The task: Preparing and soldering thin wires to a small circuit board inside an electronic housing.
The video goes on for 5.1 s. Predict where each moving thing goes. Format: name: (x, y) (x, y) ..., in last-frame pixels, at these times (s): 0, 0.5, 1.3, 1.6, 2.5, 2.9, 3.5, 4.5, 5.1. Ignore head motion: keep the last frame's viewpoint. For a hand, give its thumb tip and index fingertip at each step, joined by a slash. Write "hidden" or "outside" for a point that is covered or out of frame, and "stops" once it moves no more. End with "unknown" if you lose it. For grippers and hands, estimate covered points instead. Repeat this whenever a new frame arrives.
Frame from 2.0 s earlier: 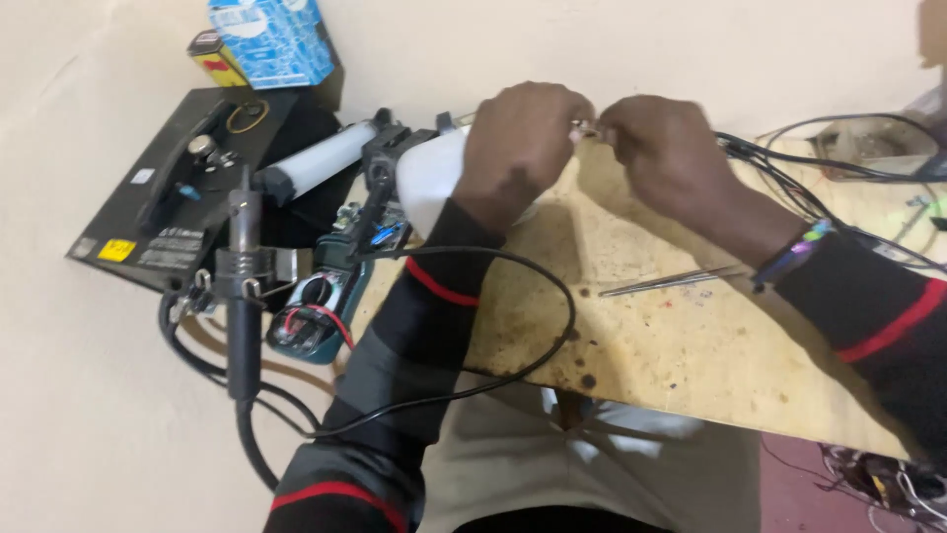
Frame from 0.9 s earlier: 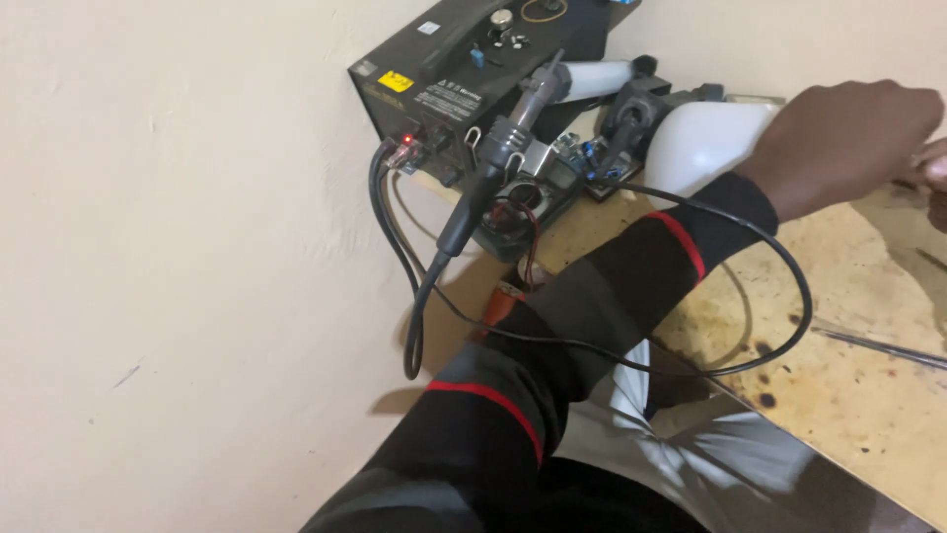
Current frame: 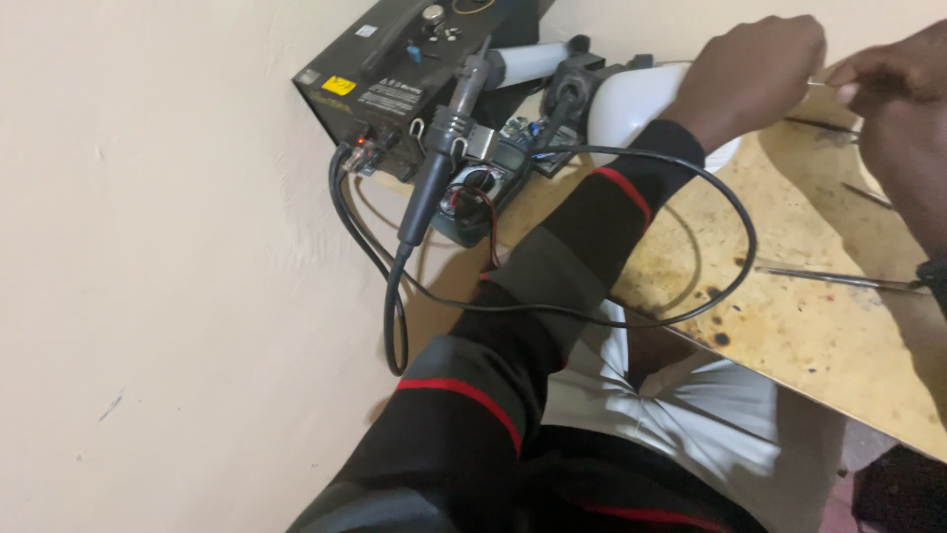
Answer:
small green circuit board with thin wires: (817, 81) (818, 87) (819, 95) (821, 91) (821, 101) (822, 104) (834, 108) (868, 112) (857, 111)
thin black cable: hidden hidden hidden hidden hidden hidden (867, 122) outside outside
left hand: (796, 74)/(801, 69) (786, 79)/(810, 81) (788, 78)/(810, 86) (789, 83)/(787, 80) (802, 92)/(814, 95) (812, 105)/(822, 107) (831, 105)/(850, 116) (846, 120)/(849, 107) (827, 107)/(839, 112)
right hand: (854, 83)/(833, 89) (842, 88)/(833, 89) (839, 104)/(833, 105) (837, 102)/(837, 103) (831, 120)/(839, 123) (846, 117)/(844, 118) (927, 138)/(890, 154) (878, 115)/(887, 120) (875, 113)/(871, 109)

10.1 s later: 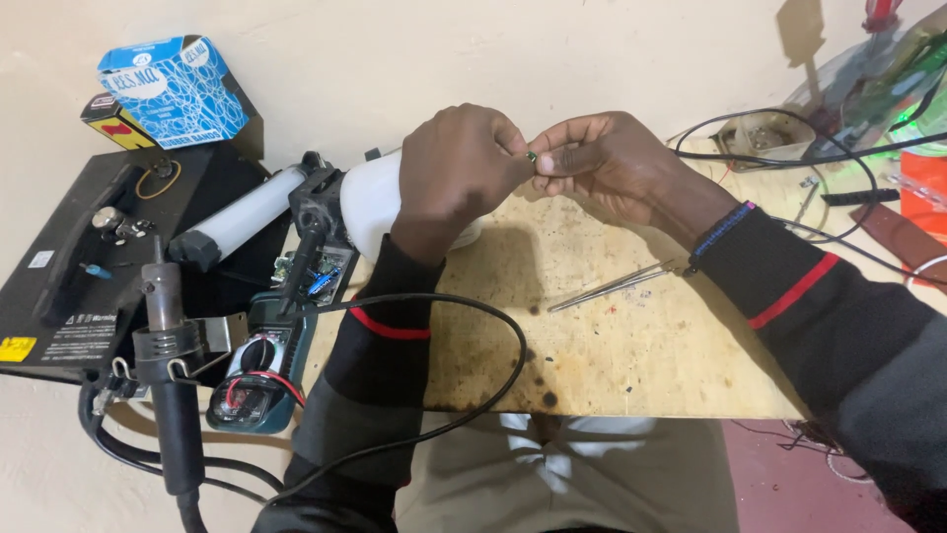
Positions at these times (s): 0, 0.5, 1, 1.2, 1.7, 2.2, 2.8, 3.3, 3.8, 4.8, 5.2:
right hand: (542, 169)/(531, 156) (541, 167)/(529, 155) (541, 168)/(531, 153) (540, 167)/(531, 152) (538, 170)/(531, 149) (532, 171)/(531, 149) (534, 169)/(528, 148) (538, 165)/(529, 146) (547, 149)/(541, 139) (542, 145)/(529, 142) (532, 156)/(530, 146)

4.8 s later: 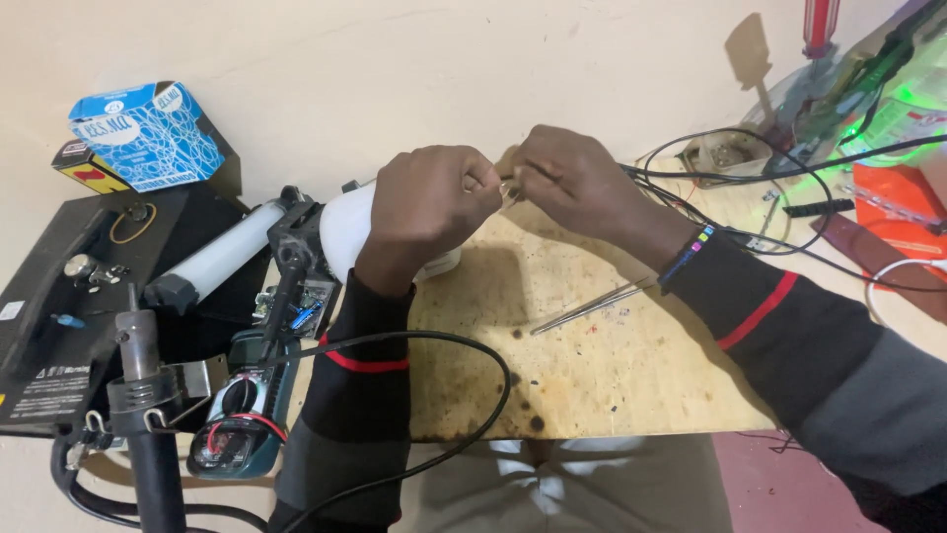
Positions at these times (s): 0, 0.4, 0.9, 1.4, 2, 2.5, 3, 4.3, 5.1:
left hand: (501, 192)/(496, 196) (493, 186)/(493, 194) (495, 188)/(490, 200) (486, 178)/(483, 205) (487, 181)/(493, 191) (468, 186)/(464, 211) (478, 172)/(462, 211) (491, 180)/(483, 210) (501, 189)/(484, 207)
right hand: (515, 170)/(503, 168) (507, 181)/(504, 171) (516, 162)/(508, 180) (510, 184)/(499, 175) (508, 179)/(492, 168) (529, 163)/(530, 174) (502, 178)/(497, 165) (507, 184)/(506, 182) (518, 152)/(514, 153)

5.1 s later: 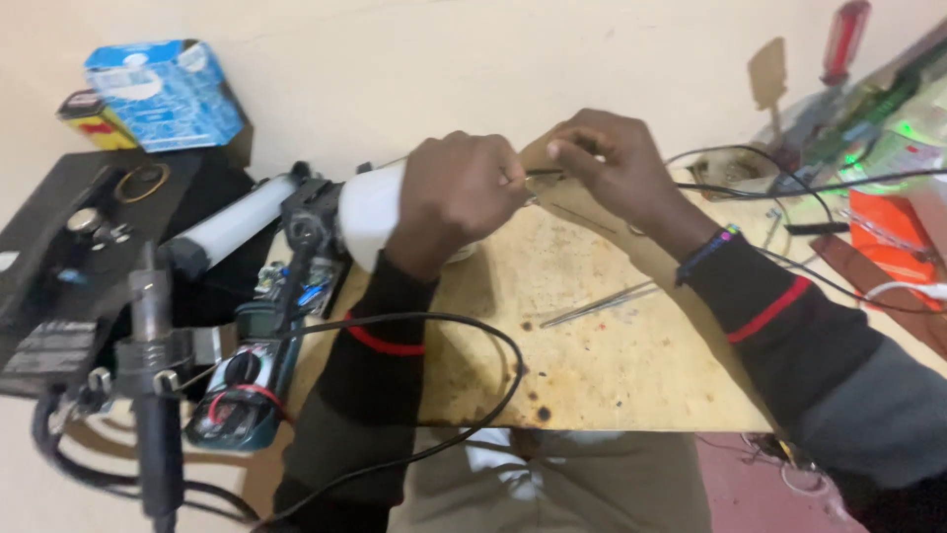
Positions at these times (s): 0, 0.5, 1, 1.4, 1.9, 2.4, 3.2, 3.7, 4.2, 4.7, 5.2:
black soldering iron: (293, 275) (293, 275) (221, 301) (708, 64) (650, 113) (639, 138) (631, 141) (634, 142) (634, 145) (634, 151) (625, 158)
thin black cable: (718, 190) (627, 192) (630, 187) (628, 180) (605, 172) (574, 169) (571, 170) (571, 170) (570, 170) (571, 171) (559, 172)
left hand: (528, 183)/(509, 199) (481, 164)/(472, 183) (516, 184)/(489, 217) (494, 176)/(480, 193) (492, 173)/(483, 182) (491, 173)/(492, 193) (493, 174)/(496, 198) (494, 175)/(504, 203) (494, 171)/(502, 200) (486, 180)/(491, 197) (492, 172)/(491, 200)
right hand: (548, 148)/(543, 150) (346, 181)/(326, 173) (268, 272)/(293, 265) (703, 68)/(671, 56) (641, 103)/(637, 106) (623, 125)/(619, 138) (618, 130)/(617, 138) (621, 132)/(614, 138) (622, 134)/(614, 139) (619, 148)/(611, 141) (608, 157)/(604, 146)

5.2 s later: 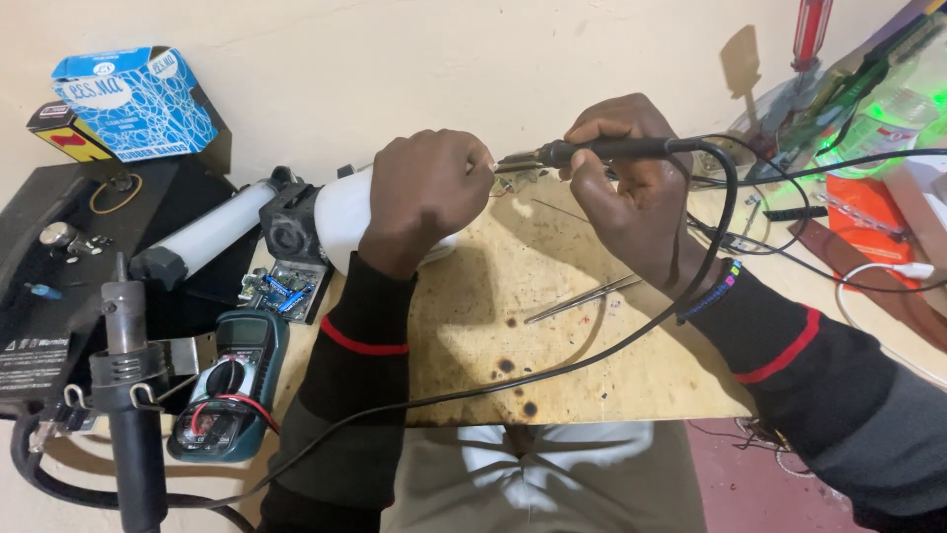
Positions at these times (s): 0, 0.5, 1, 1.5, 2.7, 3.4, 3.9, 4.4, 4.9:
black soldering iron: (595, 151) (597, 153) (592, 157) (593, 156) (353, 133) (270, 286) stops
small metal scissors: hidden hidden hidden hidden hidden hidden (584, 186) (573, 189) (531, 172)
thin black cable: (533, 167) (534, 169) (528, 170) (528, 170) (630, 193) (684, 191) (565, 167) (565, 164) (676, 181)
right hand: (577, 150)/(572, 139) (578, 148)/(572, 139) (575, 155)/(571, 143) (574, 151)/(570, 141) (320, 154)/(317, 142) (348, 159)/(300, 137) (616, 214)/(612, 205) (608, 217)/(612, 213) (539, 195)/(526, 201)

